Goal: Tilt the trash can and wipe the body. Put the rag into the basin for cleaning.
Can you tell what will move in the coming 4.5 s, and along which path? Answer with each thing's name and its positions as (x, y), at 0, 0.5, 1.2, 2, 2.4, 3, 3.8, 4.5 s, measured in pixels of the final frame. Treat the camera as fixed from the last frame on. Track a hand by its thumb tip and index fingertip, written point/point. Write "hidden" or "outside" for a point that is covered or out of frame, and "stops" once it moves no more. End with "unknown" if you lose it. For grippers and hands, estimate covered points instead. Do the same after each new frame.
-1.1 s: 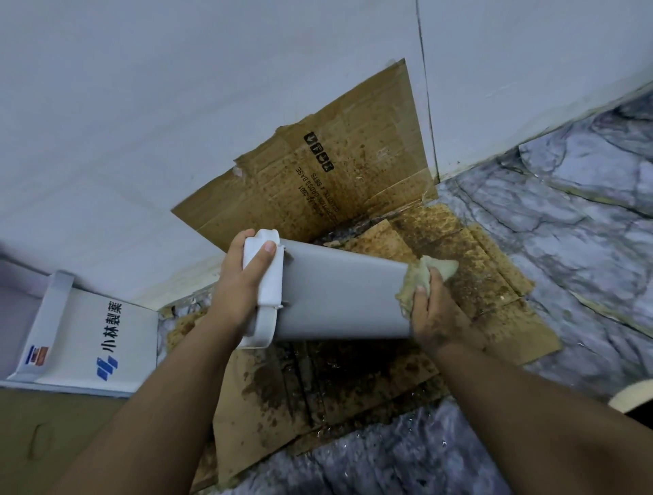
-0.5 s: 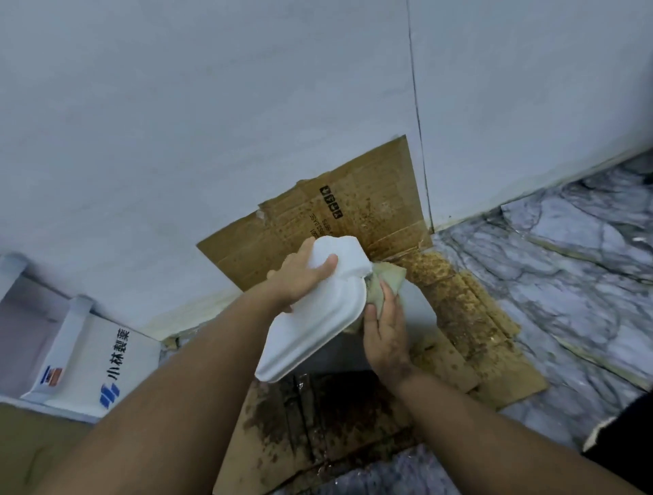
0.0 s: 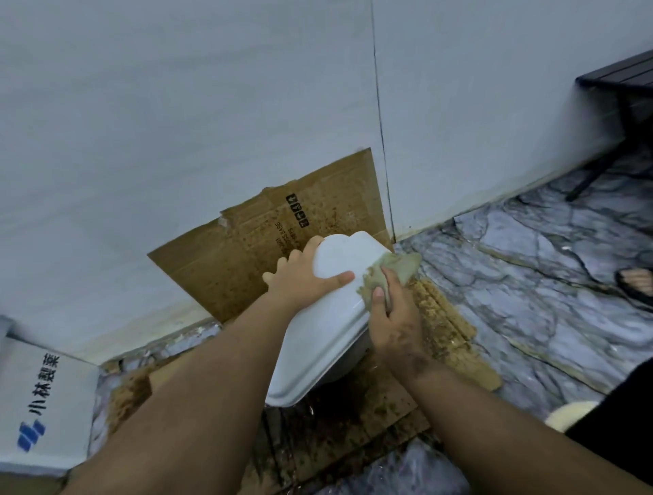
white lidded trash can: (329, 322) (337, 319) (333, 331) (301, 317) (295, 311) (297, 322) (292, 319) (292, 319)
pale green rag: (389, 276) (392, 249) (293, 225) (323, 298) (311, 300) (314, 302) (467, 211) outside
left hand: (355, 273)/(326, 242) (357, 272)/(322, 237) (320, 273)/(286, 242) (250, 287)/(245, 289) (258, 335)/(239, 319) (259, 340)/(232, 329) (367, 260)/(350, 231) outside
right hand: (377, 288)/(382, 265) (384, 254)/(388, 239) (298, 234)/(295, 239) (315, 318)/(314, 293) (302, 323)/(301, 298) (311, 315)/(307, 296) (465, 243)/(454, 178) outside

